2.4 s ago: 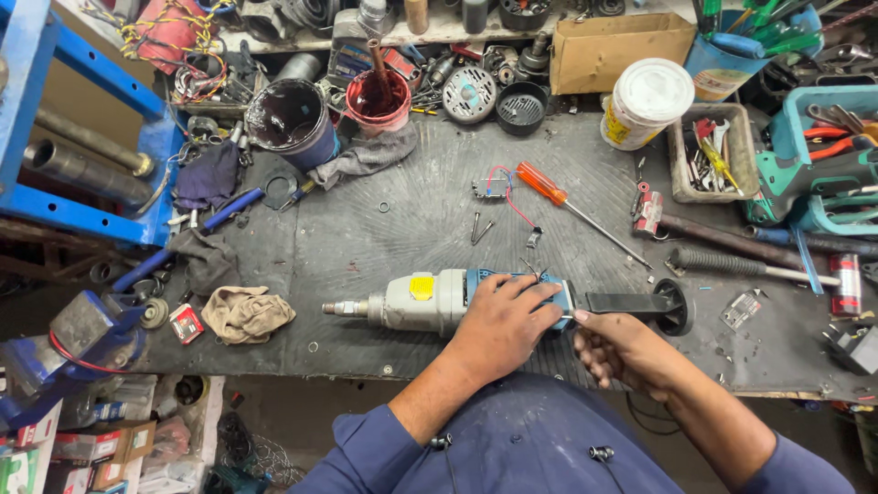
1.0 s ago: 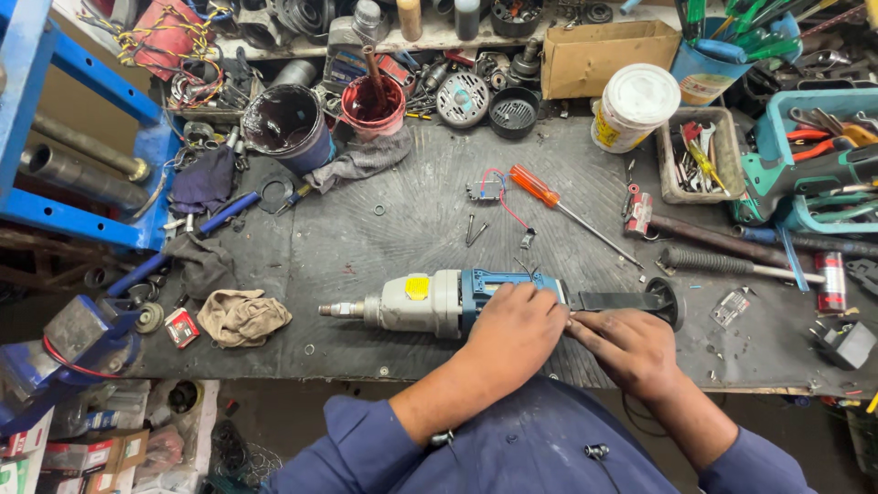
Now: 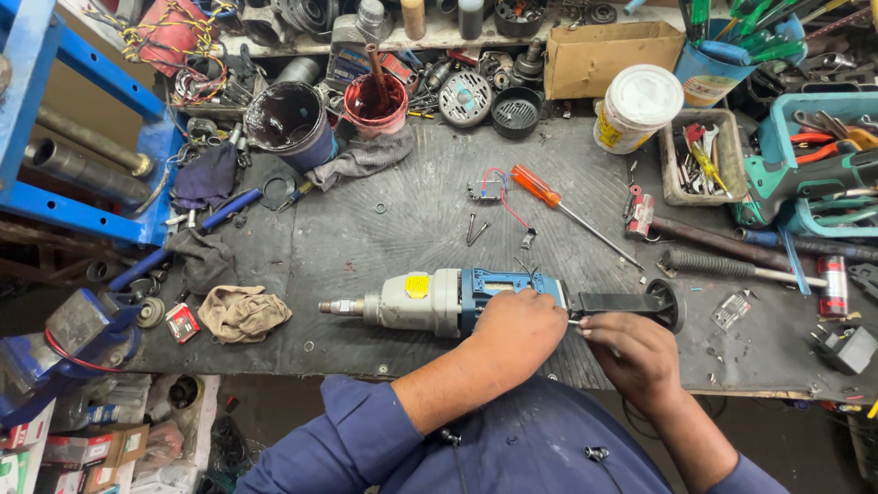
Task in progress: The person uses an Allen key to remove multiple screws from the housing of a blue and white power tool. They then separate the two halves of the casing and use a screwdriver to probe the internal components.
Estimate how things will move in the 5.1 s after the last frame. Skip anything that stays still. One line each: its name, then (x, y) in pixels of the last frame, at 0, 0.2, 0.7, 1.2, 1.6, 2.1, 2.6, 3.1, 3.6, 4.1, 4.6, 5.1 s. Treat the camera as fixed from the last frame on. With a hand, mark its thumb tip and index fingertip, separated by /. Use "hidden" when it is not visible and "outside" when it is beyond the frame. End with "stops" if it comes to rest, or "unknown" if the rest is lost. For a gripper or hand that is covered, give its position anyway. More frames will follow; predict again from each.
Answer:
silver Allen key: (575, 322) (575, 316) (568, 328) (569, 321) (564, 323) (560, 326) (535, 320) (510, 313) (509, 313) (538, 316) (599, 295) (592, 302)
dark housing screw: hidden hidden hidden hidden hidden hidden hidden hidden hidden hidden (498, 311) (473, 241)
left hand: (546, 331)/(548, 325) (547, 319)/(550, 311) (546, 331)/(545, 323) (545, 318)/(546, 312) (540, 325)/(541, 321) (544, 317)/(545, 310) (528, 297)/(517, 284) (481, 322)/(473, 304) (484, 316)/(480, 304) (513, 318)/(513, 303) (481, 322)/(484, 308) (466, 245)/(458, 241)
right hand: (585, 338)/(588, 332) (594, 329)/(606, 286) (585, 334)/(581, 328) (588, 316)/(577, 309) (579, 335)/(574, 325) (580, 334)/(576, 326) (569, 333)/(560, 315) (540, 323)/(540, 312) (528, 324)/(534, 313) (560, 324)/(563, 319) (617, 310)/(618, 304) (585, 316)/(595, 317)

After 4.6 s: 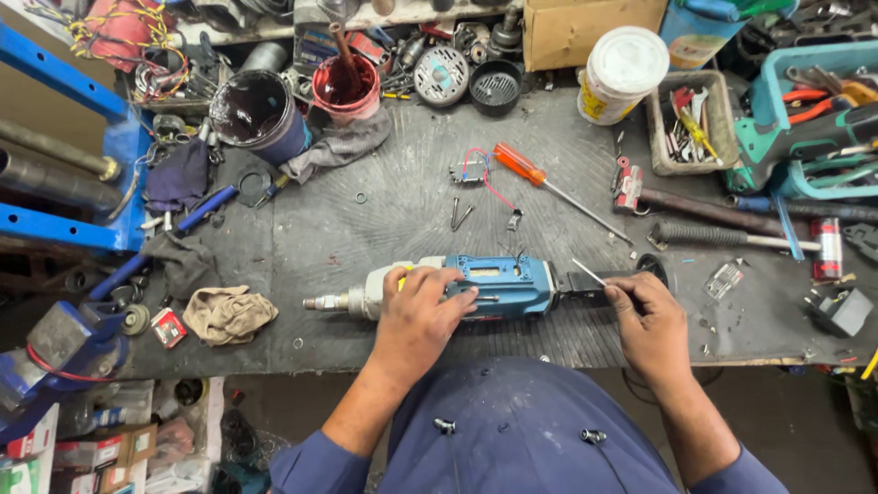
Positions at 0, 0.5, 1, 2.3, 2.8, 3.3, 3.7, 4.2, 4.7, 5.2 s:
white gearbox with armature: (395, 290) (399, 293) (399, 293) (372, 295) (352, 295) (359, 291) (363, 291) stops
silver Allen key: (590, 273) (583, 280) (558, 301) (543, 325) (486, 180) (478, 194) (470, 208) (479, 298) (483, 287) (466, 288)
dark housing screw: (486, 298) (458, 225) (445, 217) stops
left hand: (469, 309)/(472, 295) (452, 230)/(444, 226) (414, 264)/(409, 264) (418, 318)/(446, 254) (472, 306)/(469, 262) (473, 302)/(466, 259) (469, 322)/(458, 237) stops
right hand: (608, 287)/(609, 281) (577, 295)/(587, 295) (556, 313)/(570, 295) (561, 314)/(551, 296) (483, 205)/(485, 172) (475, 195)/(470, 173) (474, 195)/(463, 185) (499, 351)/(483, 338) (518, 346)/(484, 328) (517, 330)/(493, 320)

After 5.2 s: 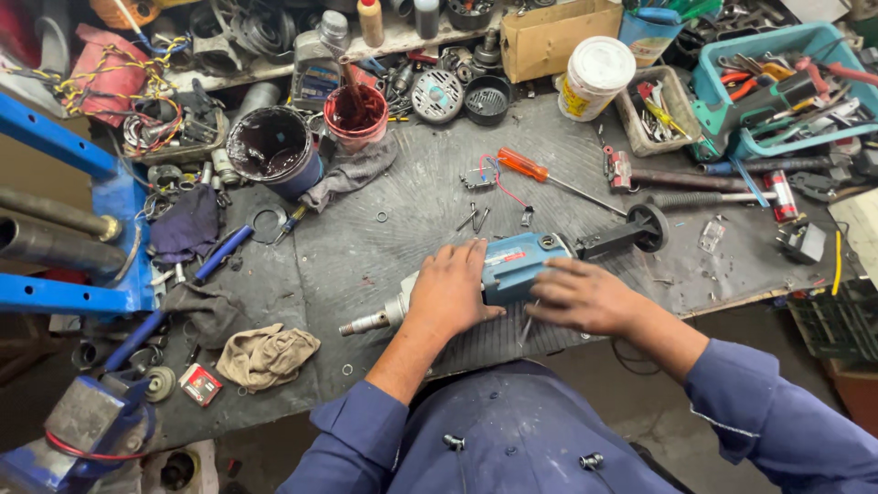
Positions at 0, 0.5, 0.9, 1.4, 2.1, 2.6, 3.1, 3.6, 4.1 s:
silver Allen key: (494, 285) (514, 284) (501, 287) (541, 281) (538, 284) (534, 277) (568, 270) (557, 278) (566, 285)
left hand: (497, 317)/(480, 240) (494, 322)/(476, 240) (494, 321)/(483, 241) (516, 288)/(510, 282) (516, 288)/(506, 285) (519, 287)/(513, 279) (542, 280)/(540, 281) (557, 284)/(547, 265) (541, 286)/(538, 287)
right hand: (553, 313)/(530, 308) (532, 293)/(535, 283) (521, 292)/(522, 286) (553, 284)/(544, 281) (570, 272)/(560, 270) (573, 274)/(561, 268) (584, 267)/(579, 255) (573, 283)/(567, 274) (585, 268)/(589, 225)

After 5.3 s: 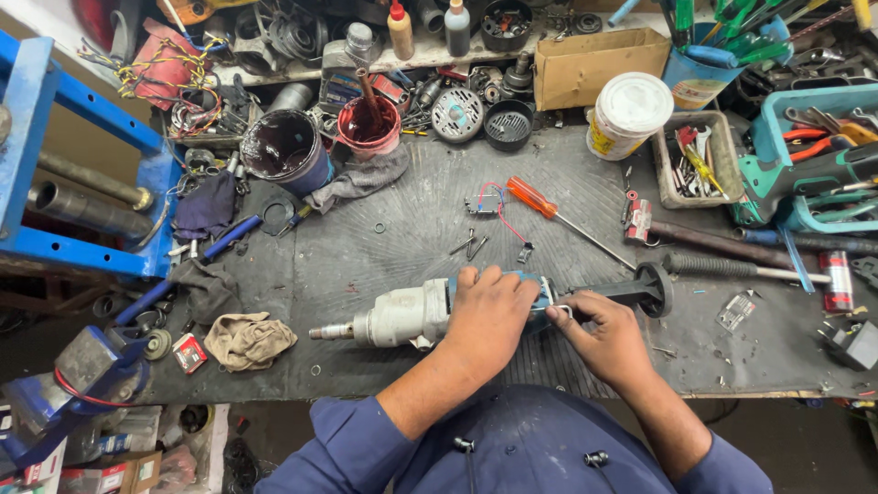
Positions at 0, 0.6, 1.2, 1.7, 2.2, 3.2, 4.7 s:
silver Allen key: (553, 307) (532, 323) (560, 320) (536, 318) (526, 315) hidden (517, 315)
left hand: (523, 312)/(528, 297) (524, 322)/(520, 309) (519, 314)/(522, 308) (510, 317)/(511, 313) (504, 319)/(506, 315) (478, 324)/(468, 310) (471, 286)/(473, 272)
right hand: (554, 315)/(557, 309) (544, 322)/(546, 317) (543, 323)/(550, 294) (534, 329)/(541, 313) (548, 317)/(540, 312) (523, 316)/(527, 313) (550, 337)/(532, 318)

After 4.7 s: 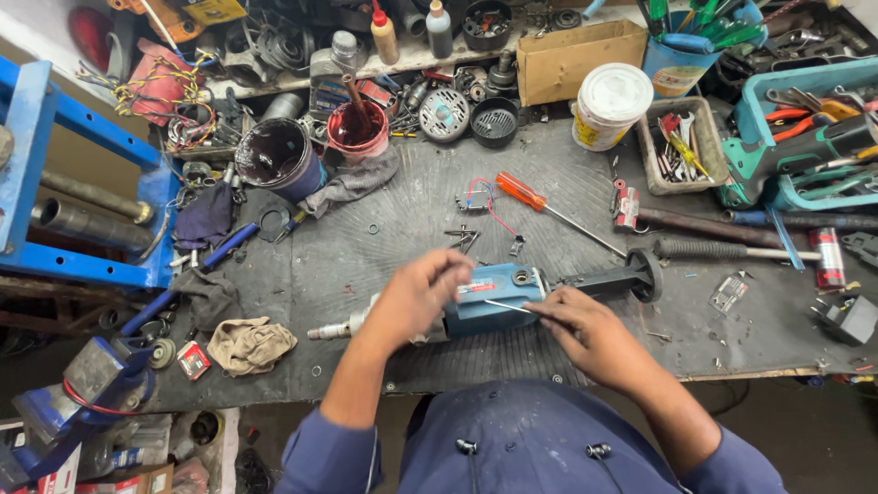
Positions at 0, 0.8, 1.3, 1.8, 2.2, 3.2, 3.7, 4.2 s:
blue motor housing with black handle: (497, 298) (500, 300) (503, 301) (506, 299) (513, 297) (527, 315) (536, 316) (536, 316)
white gearbox with armature: (398, 320) (408, 312) (411, 309) (411, 306) (390, 311) (361, 318) (354, 323) (355, 325)
silver Allen key: (512, 307) (407, 303) (416, 312) (417, 300) hidden hidden hidden hidden
left hand: (465, 281)/(466, 267) (398, 305)/(409, 300) (405, 312)/(417, 312) (410, 293)/(423, 300) (468, 284)/(477, 276) (351, 352)/(365, 278) (354, 353)/(347, 280) (352, 354)/(346, 294)
right hand: (545, 327)/(526, 310) (461, 349)/(460, 270) (469, 347)/(463, 269) (481, 341)/(467, 268) (489, 339)/(480, 275) (493, 357)/(480, 280) (423, 329)/(411, 295) (430, 330)/(417, 303)

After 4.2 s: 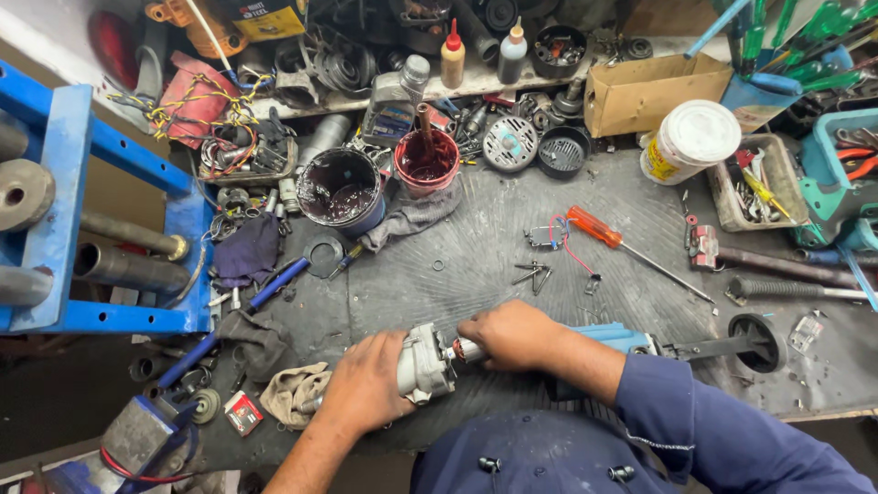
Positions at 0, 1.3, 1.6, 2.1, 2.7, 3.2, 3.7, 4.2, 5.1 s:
blue motor housing with black handle: (604, 353) (596, 365) (602, 374) (669, 455) (675, 373) (667, 441) (701, 475) (697, 464) (663, 437)
white gearbox with armature: (416, 366) (382, 335) (390, 337) (383, 348) stops
left hand: (412, 396)/(404, 332) (372, 349)/(347, 321) (384, 354)/(346, 321) outside/(594, 411) (673, 483)/(629, 318) outside/(659, 355) outside/(696, 411) outside outside
right hand: (489, 366)/(474, 337) (598, 413)/(571, 324) (600, 412)/(595, 338) (659, 439)/(744, 444) (625, 373)/(743, 356) (760, 436)/(843, 414) outside/(760, 433) outside/(755, 438) (640, 476)/(728, 393)

